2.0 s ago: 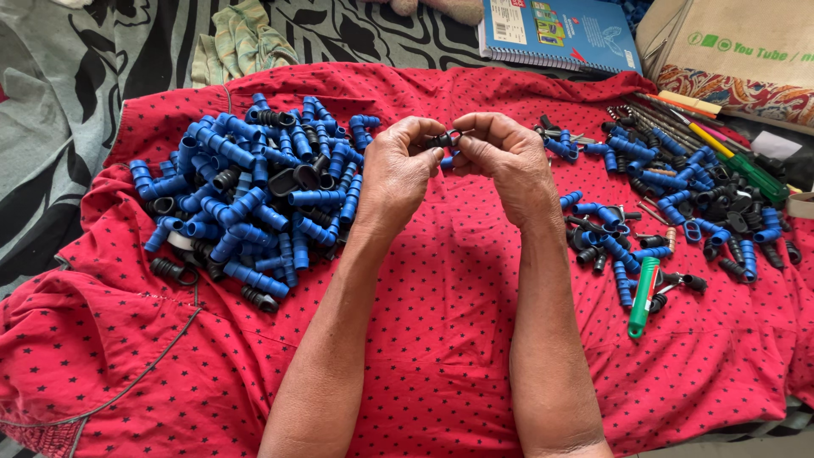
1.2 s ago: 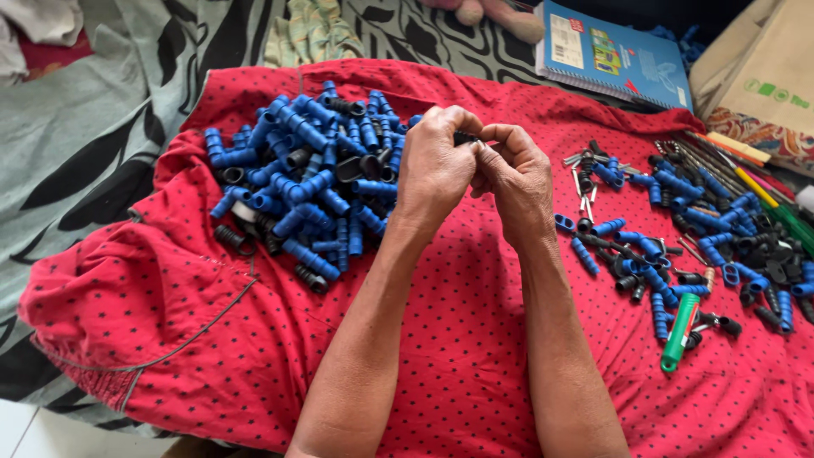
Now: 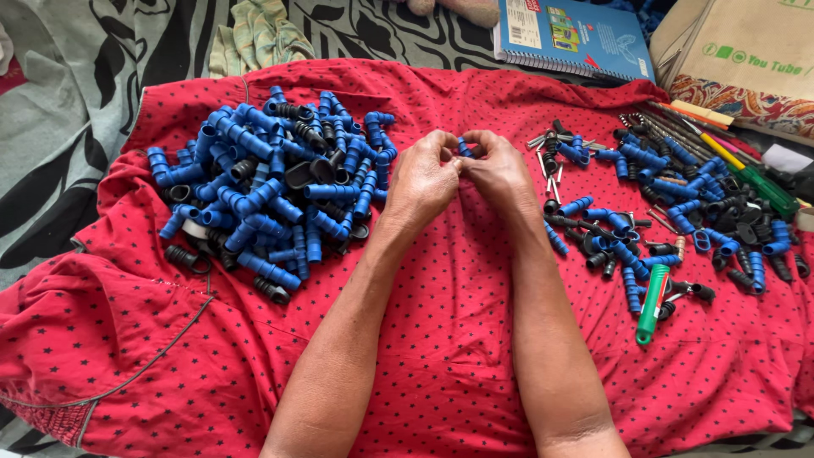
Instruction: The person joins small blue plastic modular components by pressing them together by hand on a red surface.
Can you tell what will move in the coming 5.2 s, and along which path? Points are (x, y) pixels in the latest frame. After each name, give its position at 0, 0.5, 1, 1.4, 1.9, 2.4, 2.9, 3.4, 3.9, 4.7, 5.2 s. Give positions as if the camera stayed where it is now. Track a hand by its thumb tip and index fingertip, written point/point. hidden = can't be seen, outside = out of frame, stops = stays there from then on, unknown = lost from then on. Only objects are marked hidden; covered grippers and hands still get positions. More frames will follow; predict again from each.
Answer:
blue plastic elbow connector: (463, 148) (441, 152) (452, 138) (458, 147) (462, 140) (401, 112) hidden hidden hidden hidden hidden
left hand: (458, 162)/(453, 146) (450, 141)/(434, 132) (438, 128)/(438, 123) (445, 128)/(445, 125) (446, 119)/(445, 115) (422, 105)/(413, 101) (377, 91)/(373, 75) (412, 97)/(417, 88) (458, 192)/(444, 184) stops
right hand: (459, 163)/(466, 144) (448, 158)/(441, 140) (465, 132)/(451, 120) (461, 122)/(453, 124) (463, 113)/(459, 114) (433, 137)/(425, 108) (395, 113)/(391, 95) (412, 109)/(403, 97) (609, 126)/(609, 116) (549, 133)/(564, 116) (551, 127)/(541, 135)

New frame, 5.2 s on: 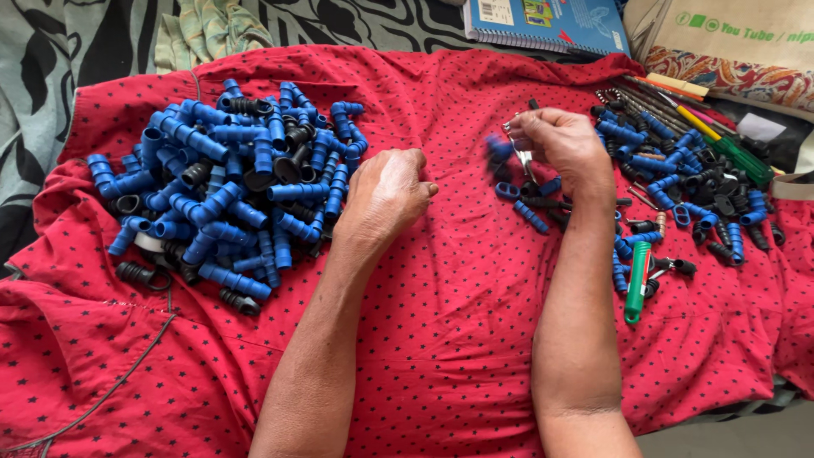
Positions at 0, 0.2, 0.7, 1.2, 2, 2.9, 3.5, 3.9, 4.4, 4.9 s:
blue plastic elbow connector: (499, 150) (487, 155) (487, 155) (447, 184) (432, 171) (367, 113) hidden hidden hidden hidden
blue plastic elbow connector: hidden (544, 157) (538, 148) (472, 198) (456, 214) (456, 214) (456, 214) (456, 214) (439, 187) (432, 152)
left hand: (435, 190)/(415, 179) (432, 189)/(414, 179) (432, 190)/(413, 179) (431, 189)/(414, 173) (430, 189)/(423, 167) (367, 117)/(370, 92) (248, 88)/(229, 68) (321, 96)/(308, 85) (413, 140)/(404, 122) (433, 164)/(433, 145)
right hand: (525, 116)/(515, 124) (546, 112)/(536, 107) (539, 156)/(542, 144) (460, 171)/(450, 166) (427, 194)/(431, 182) (397, 140)/(378, 96) (383, 148)/(365, 129) (430, 190)/(427, 180) (435, 190)/(438, 175) (446, 126)/(446, 123)

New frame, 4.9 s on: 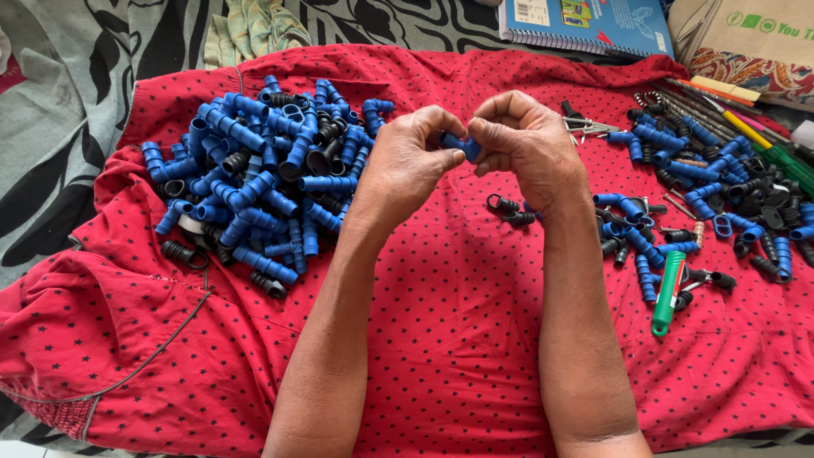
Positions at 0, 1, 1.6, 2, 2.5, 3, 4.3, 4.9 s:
blue plastic elbow connector: (463, 145) (462, 110) (451, 107) (448, 125) (450, 123) (456, 129) (437, 117) (450, 124)
left hand: (463, 157)/(464, 138) (444, 101)/(440, 104) (447, 119)/(446, 103) (441, 111)/(440, 103) (447, 117)/(441, 108) (457, 125)/(451, 114) (433, 115)/(427, 103) (446, 131)/(447, 120)
right hand: (477, 119)/(478, 117) (477, 118)/(474, 103) (470, 111)/(466, 100) (456, 127)/(448, 110) (467, 119)/(456, 106) (464, 112)/(456, 105) (447, 123)/(444, 102) (450, 112)/(454, 113)

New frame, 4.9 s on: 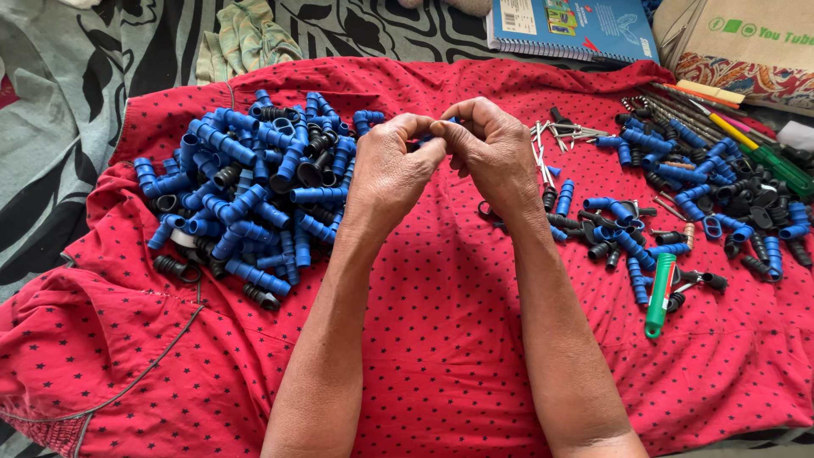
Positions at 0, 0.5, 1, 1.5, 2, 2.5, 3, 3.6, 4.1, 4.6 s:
blue plastic elbow connector: (439, 132) (413, 124) (412, 131) (421, 128) (429, 126) (408, 122) (345, 95) hidden hidden hidden
left hand: (435, 140)/(436, 128) (428, 136)/(419, 111) (427, 121)/(416, 111) (435, 128)/(428, 107) (430, 137)/(431, 118) (410, 125)/(402, 102) (352, 97)/(344, 81) (289, 73)/(275, 54) (476, 174)/(468, 155) (502, 221)/(503, 187)
right hand: (439, 121)/(443, 122) (437, 130)/(429, 127) (433, 138)/(428, 136) (443, 125)/(443, 122) (443, 123)/(440, 115) (430, 131)/(417, 109) (372, 118)/(370, 100) (361, 106)/(356, 92) (574, 200)/(572, 191) (554, 219)/(548, 186)

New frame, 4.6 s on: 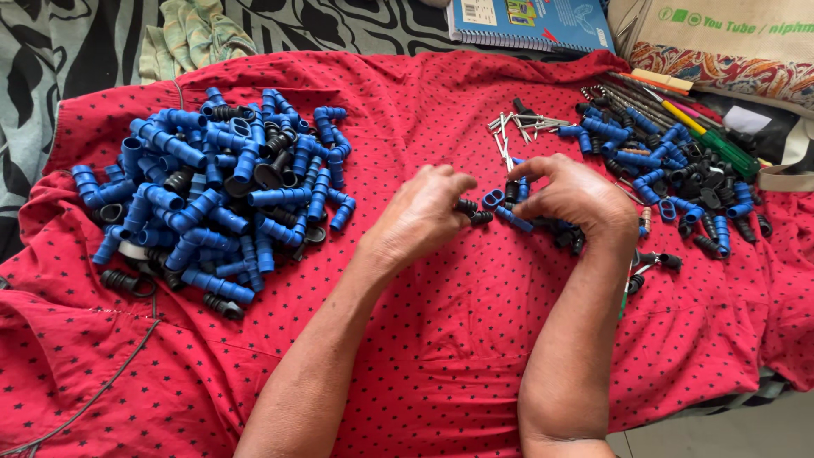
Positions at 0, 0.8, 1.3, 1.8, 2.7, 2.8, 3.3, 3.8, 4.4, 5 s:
blue ribbed plastic connector: (523, 188) (470, 196) (465, 188) (447, 162) (405, 134) (386, 128) hidden hidden hidden hidden
black ribbed plastic connector: (466, 206) (441, 203) (444, 219) stops
left hand: (473, 220)/(473, 185) (432, 198)/(437, 194) (444, 209)/(455, 177) (446, 164)/(437, 157) (411, 130)/(407, 122) (389, 122)/(382, 108) (221, 84)/(203, 70) (339, 114)/(336, 102) (319, 142)/(324, 116) (417, 183)/(417, 153)
right hand: (523, 215)/(517, 182) (475, 193)/(460, 176) (475, 199)/(458, 178) (463, 182)/(453, 154) (432, 145)/(420, 129) (424, 147)/(401, 124) (260, 115)/(243, 100) (360, 98)/(355, 86) (469, 100)/(466, 89) (458, 223)/(444, 203)

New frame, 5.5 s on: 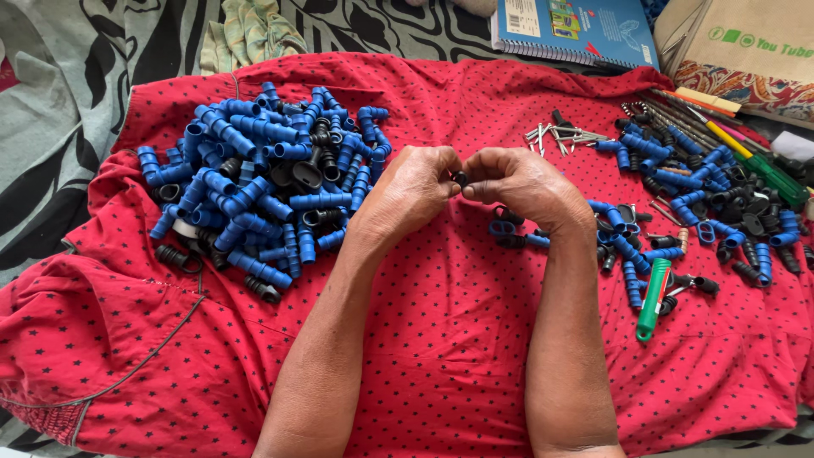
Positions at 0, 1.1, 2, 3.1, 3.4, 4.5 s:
black ribbed plastic connector: (459, 179) (444, 133) (383, 115) (252, 171) stops
black ribbed plastic connector: (507, 215) (507, 215) (507, 215) (507, 215) (499, 211) (472, 157)
left hand: (458, 187)/(458, 174) (443, 133)/(442, 126) (375, 90)/(374, 91) (463, 161)/(458, 156) (484, 196)/(476, 180) (472, 168)/(464, 155)
right hand: (470, 195)/(462, 183) (460, 133)/(454, 124) (398, 125)/(389, 104) (527, 173)/(522, 167) (501, 213)/(490, 203) (479, 151)/(476, 145)

